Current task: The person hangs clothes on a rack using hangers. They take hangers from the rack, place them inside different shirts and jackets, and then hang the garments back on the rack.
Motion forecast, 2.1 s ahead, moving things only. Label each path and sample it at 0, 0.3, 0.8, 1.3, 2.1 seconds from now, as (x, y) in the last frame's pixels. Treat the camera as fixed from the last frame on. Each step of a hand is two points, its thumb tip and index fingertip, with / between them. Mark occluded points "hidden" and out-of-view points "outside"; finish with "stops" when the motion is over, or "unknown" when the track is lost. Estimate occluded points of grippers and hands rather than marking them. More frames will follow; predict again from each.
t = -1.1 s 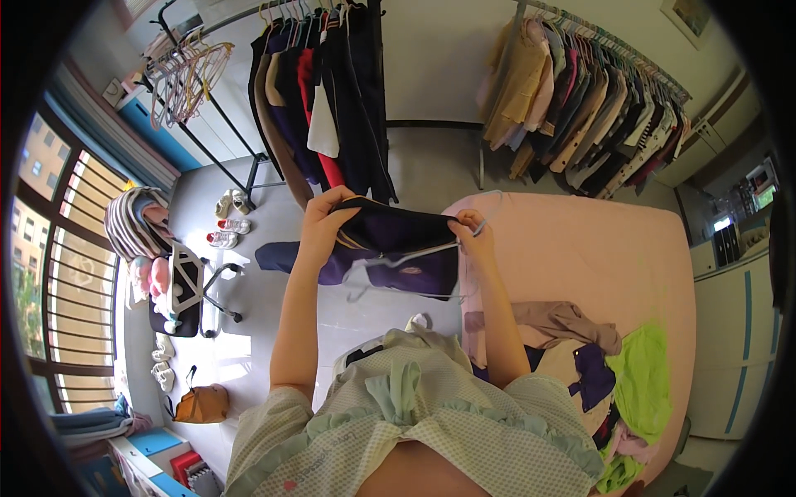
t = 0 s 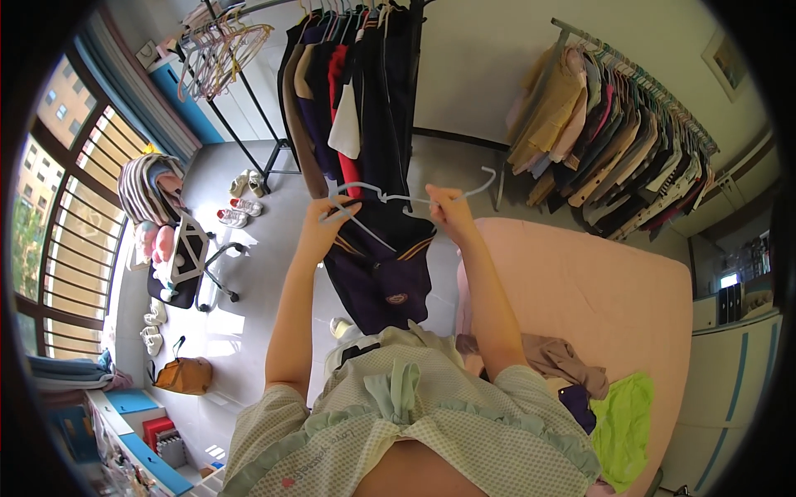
purple pants with black waistband: (383, 258) (365, 248) (321, 230) (298, 228) (271, 217)
light blue hanger: (400, 204) (383, 208) (350, 213) (320, 203) (293, 208)
left hand: (356, 205)/(353, 207) (313, 195)/(320, 193) (269, 182)/(266, 192) (245, 188)/(243, 188) (232, 191)/(234, 177)
right hand: (433, 185)/(439, 207) (422, 199)/(429, 223) (379, 204)/(391, 226) (346, 190)/(357, 211) (309, 209)/(302, 210)

